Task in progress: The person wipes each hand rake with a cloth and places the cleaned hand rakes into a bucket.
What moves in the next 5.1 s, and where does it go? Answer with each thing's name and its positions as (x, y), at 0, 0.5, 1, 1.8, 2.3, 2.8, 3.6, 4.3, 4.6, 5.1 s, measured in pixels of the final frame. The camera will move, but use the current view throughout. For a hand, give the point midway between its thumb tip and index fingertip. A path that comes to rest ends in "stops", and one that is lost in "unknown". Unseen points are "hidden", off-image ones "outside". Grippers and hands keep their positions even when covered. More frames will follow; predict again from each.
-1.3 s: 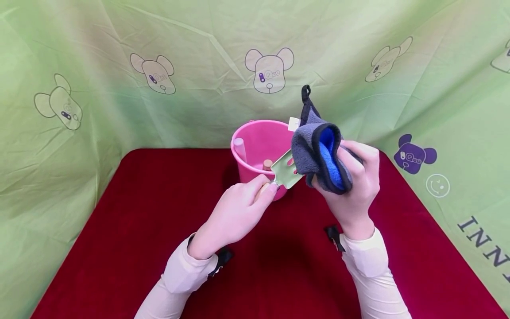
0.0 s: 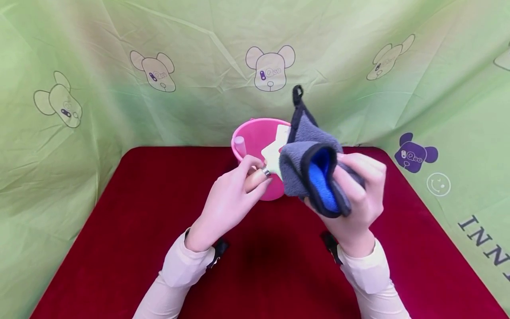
light green hand rake with wooden handle: (275, 158) (299, 144) (304, 145) (307, 142) (309, 137) (278, 168) (281, 165) (303, 147) (310, 147) (311, 147)
gray and blue cloth: (312, 166) (275, 182) (274, 175) (281, 168) (294, 160) (307, 152) (334, 149) (276, 187) (276, 180) (277, 179)
left hand: (271, 176) (266, 182) (268, 186) (270, 187) (271, 180) (273, 178) (269, 179) (264, 183) (267, 186) (265, 187)
right hand: (328, 179) (291, 189) (286, 184) (292, 178) (304, 169) (318, 161) (348, 157) (295, 194) (287, 190) (288, 189)

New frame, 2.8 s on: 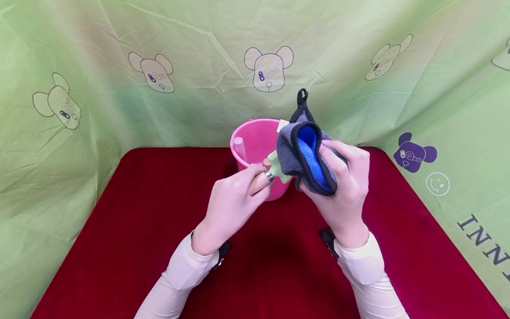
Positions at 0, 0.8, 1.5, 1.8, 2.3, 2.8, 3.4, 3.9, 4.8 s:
light green hand rake with wooden handle: (277, 168) (279, 166) (302, 147) (308, 147) (309, 147) (309, 144) (267, 176) (277, 167) (273, 142)
gray and blue cloth: (305, 152) (332, 148) (274, 187) (274, 180) (275, 179) (281, 172) (299, 159) (310, 154) (328, 148)
left hand: (272, 178) (268, 179) (263, 183) (266, 186) (263, 188) (267, 186) (271, 178) (272, 180) (267, 141)
right hand: (316, 162) (346, 157) (293, 194) (285, 190) (286, 189) (290, 184) (312, 168) (325, 161) (344, 155)

